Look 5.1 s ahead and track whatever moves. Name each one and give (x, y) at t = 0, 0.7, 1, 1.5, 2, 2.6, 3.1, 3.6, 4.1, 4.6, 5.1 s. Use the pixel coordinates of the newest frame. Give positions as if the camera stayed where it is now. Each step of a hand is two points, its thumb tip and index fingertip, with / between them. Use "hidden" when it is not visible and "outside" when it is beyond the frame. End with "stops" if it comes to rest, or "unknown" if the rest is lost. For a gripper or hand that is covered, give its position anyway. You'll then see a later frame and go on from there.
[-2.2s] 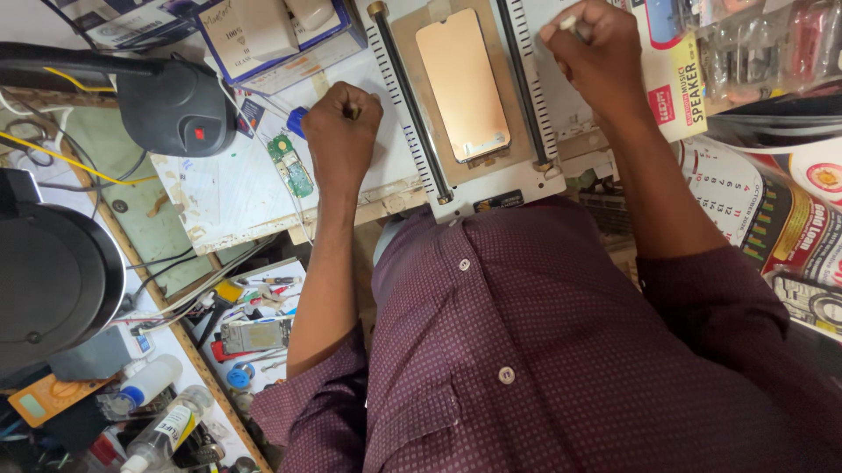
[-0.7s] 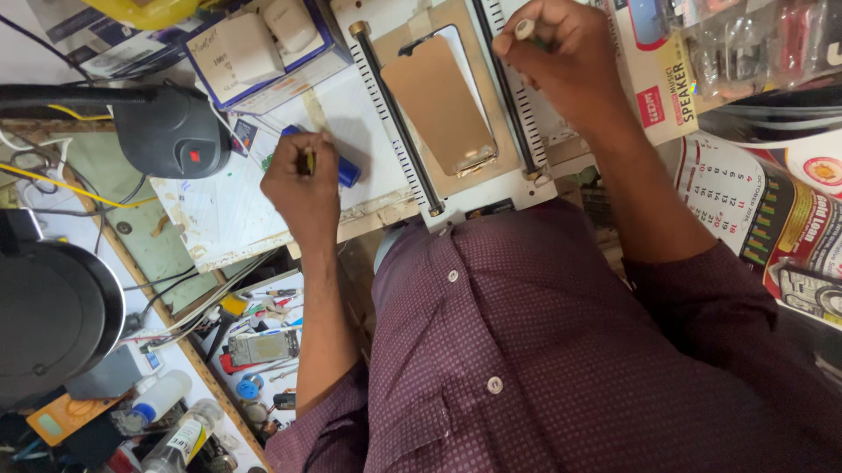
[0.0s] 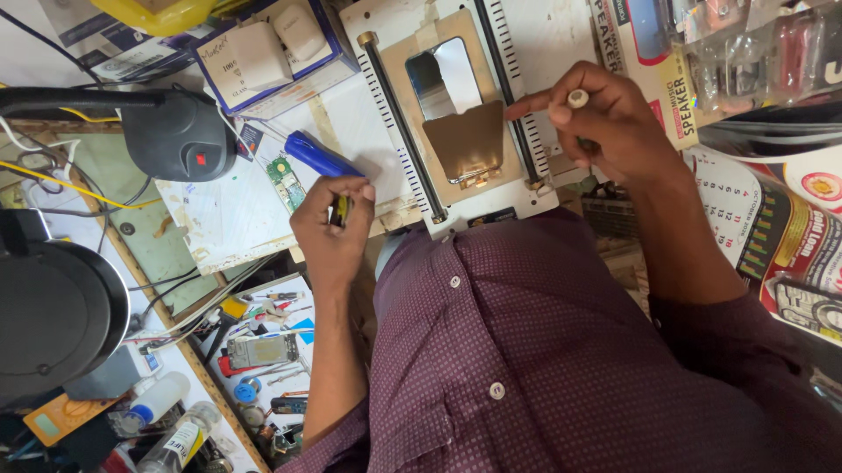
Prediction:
phone display with copper-coloured backing: (455, 116) (453, 114) (452, 115) (459, 131) (458, 136) (456, 136) (454, 137) (452, 135) (442, 122) (448, 118) (442, 110)
small green screwdriver: (580, 118) (572, 134) (573, 140) (579, 126) (620, 133) (664, 259) (694, 311) (687, 336) (668, 312) (602, 61) (571, 63)
yellow spool of cutting wire: (339, 210) (393, 205) (398, 215) (409, 250) (419, 262) (419, 254) (423, 261) (420, 248) (408, 206) (386, 110) (379, 84)
left hand: (367, 189)/(362, 186) (440, 195)/(424, 158) (449, 198)/(435, 174) (453, 235)/(449, 219) (460, 248)/(456, 236) (461, 246)/(442, 240) (462, 244)/(457, 233) (457, 230)/(451, 226) (449, 183)/(440, 176) (425, 88)/(417, 79) (407, 63)/(397, 57)
right hand: (556, 110)/(557, 112) (556, 132)/(556, 136) (557, 144)/(555, 149) (562, 126)/(561, 130) (600, 141)/(600, 142) (636, 290)/(629, 280) (667, 350)/(657, 336) (662, 373)/(655, 356) (645, 336)/(637, 330) (567, 66)/(578, 67) outside/(541, 13)

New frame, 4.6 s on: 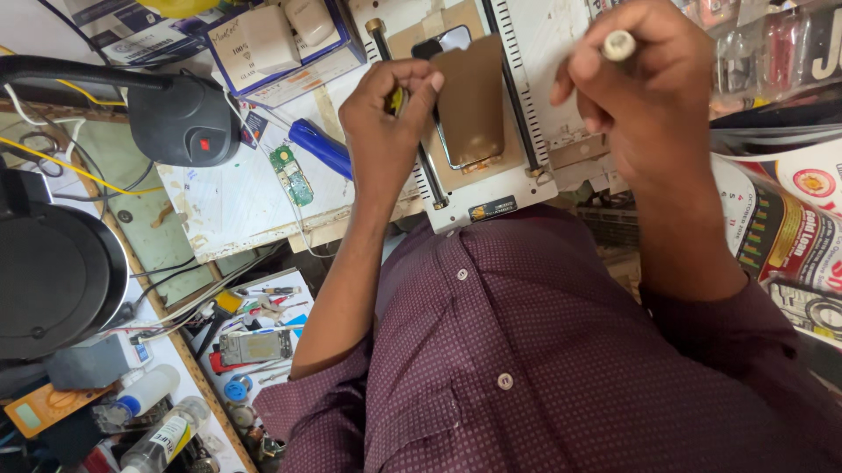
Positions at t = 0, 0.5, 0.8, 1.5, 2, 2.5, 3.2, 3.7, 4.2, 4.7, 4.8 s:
small green screwdriver: (617, 53) (581, 58) (601, 66) (587, 126) (598, 106) (621, 68) (546, 115) stops
yellow spool of cutting wire: (396, 100) (388, 76) (357, 113) (299, 163) (305, 167) (210, 211) (391, 162) (419, 143) (419, 152) (449, 205) (454, 213)
left hand: (436, 79)/(428, 70) (417, 56)/(407, 50) (399, 98)/(392, 88) (336, 137)/(326, 136) (340, 141)/(329, 141) (242, 176)/(237, 182) (353, 126)/(363, 124) (333, 126)/(344, 125) (338, 119)/(348, 118) (375, 129)/(374, 107) (378, 128)/(383, 112)
right hand: (583, 56)/(593, 58) outside/(555, 7) outside/(587, 13) (580, 92)/(560, 98) (597, 71)/(583, 70) (606, 88)/(609, 52) (419, 166)/(425, 120) (431, 156)/(441, 145) (424, 184)/(430, 156) (462, 238)/(423, 193) (468, 247)/(429, 202)

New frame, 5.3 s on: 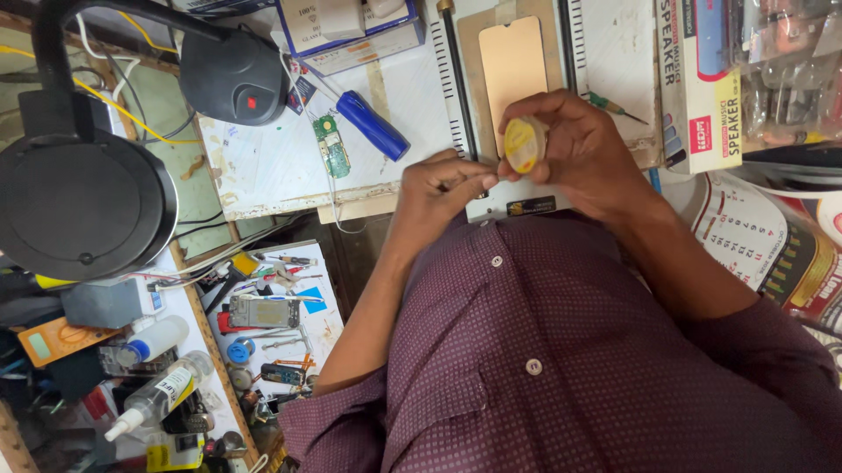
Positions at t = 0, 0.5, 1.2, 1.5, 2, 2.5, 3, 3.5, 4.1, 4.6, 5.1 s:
phone display with copper-coloured backing: (513, 76) (513, 76) (513, 76) (513, 76) (513, 91) (514, 91) (530, 89) (515, 101) (510, 114) (507, 125) (517, 125)
yellow spool of cutting wire: (522, 145) (425, 150) (418, 115) stops
left hand: (489, 182)/(489, 173) (443, 177)/(410, 134) (419, 125)/(386, 87) (463, 107)/(435, 64) (496, 85)/(479, 25) (483, 38)/(469, 36) (502, 58)/(490, 53) (519, 120)/(501, 70) (553, 153)/(501, 91) (534, 181)/(477, 132) (488, 212)/(480, 198)
right hand: (535, 174)/(514, 116) (409, 181)/(414, 128) (554, 67)/(550, 44) (539, 121)/(547, 71) (530, 151)/(536, 92) (529, 153)/(543, 90) (494, 135)/(569, 58) (553, 113)/(561, 90) (542, 143)/(551, 137) (579, 127)/(579, 114) (547, 164)/(541, 155)

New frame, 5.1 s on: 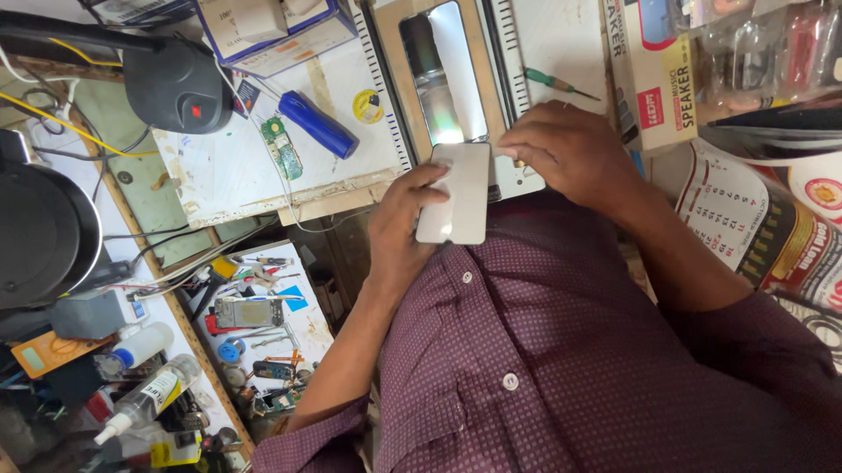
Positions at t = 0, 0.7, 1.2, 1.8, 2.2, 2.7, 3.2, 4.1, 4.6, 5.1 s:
phone display with copper-coloured backing: (450, 118) (453, 113) (451, 111) (446, 109) (443, 108) (437, 109) (437, 109) (424, 109) (421, 112) (393, 76)
left hand: (453, 209)/(440, 196) (460, 232)/(457, 217) (464, 233)/(464, 221) (463, 230)/(463, 218) (461, 229)/(463, 218) (464, 228)/(462, 217) (462, 233)/(462, 217) (465, 230)/(465, 214) (463, 223)/(463, 208) (468, 146)/(454, 112)
right hand: (513, 153)/(506, 143) (484, 87)/(478, 59) (461, 49)/(447, 3) (480, 32)/(458, 4) (482, 16)/(470, 8) (478, 6)/(466, 1) outside outside (512, 8)/(520, 15) (549, 1)/outside

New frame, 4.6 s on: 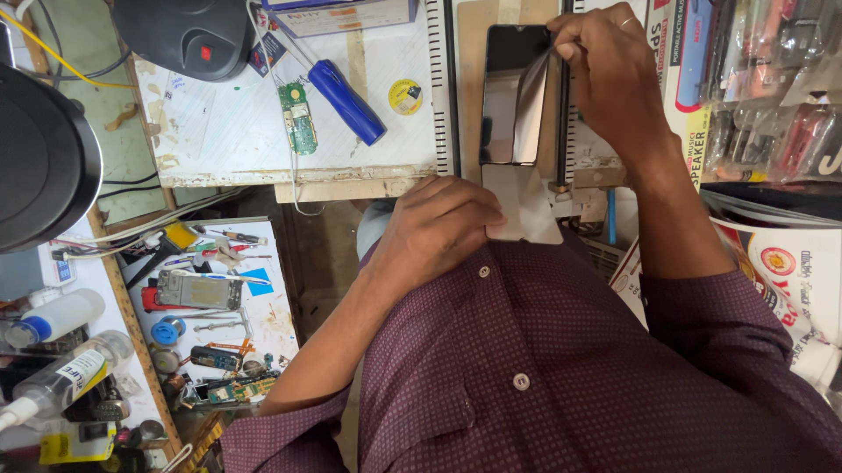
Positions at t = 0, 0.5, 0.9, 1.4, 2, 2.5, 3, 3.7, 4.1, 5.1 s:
phone display with copper-coloured backing: (516, 125) (537, 88) (545, 92) (550, 74) (550, 74) (550, 74) (550, 74) (555, 53) (550, 51) (542, 57)
white screen separator machine: (512, 102) (512, 102) (512, 102) (493, 113) (499, 87) (498, 82) (499, 71) (515, 65) stops
left hand: (481, 233)/(492, 218) (506, 161)/(504, 126) (479, 84)/(460, 21) (426, 204)/(415, 182) (418, 164)/(422, 154) (417, 150)/(420, 138) (419, 150)/(421, 137) (468, 11)/outside outside outside
right hand: (564, 42)/(569, 50) (604, 46)/(602, 24) (591, 201)/(594, 192) (534, 222)/(558, 182) (547, 188)/(565, 145) (536, 170)/(562, 133) (534, 163)/(558, 132) (506, 109)/(514, 56) (504, 125)/(504, 84) (503, 133)/(507, 80)

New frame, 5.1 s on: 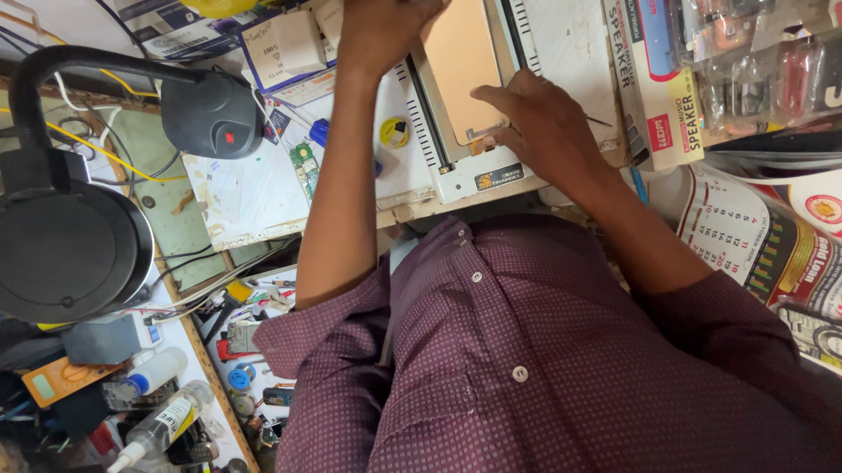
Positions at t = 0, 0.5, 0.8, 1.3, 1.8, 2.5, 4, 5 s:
phone display with copper-coloured backing: (464, 68) (457, 67) (440, 86) (372, 144) (333, 208) (247, 240) (211, 254) (264, 231)
left hand: outside (447, 25)/(435, 24) (483, 114)/(406, 35) (462, 144)/(404, 90) (448, 194)/(401, 121) (359, 216)/(322, 127) (364, 217)/(327, 128) (396, 209)/(376, 139)
right hand: (490, 139)/(481, 92) (473, 136)/(502, 69) (525, 125)/(490, 75) (469, 177)/(454, 124) (429, 167)/(396, 94) (468, 173)/(472, 72) (447, 195)/(449, 82) (359, 234)/(310, 145)

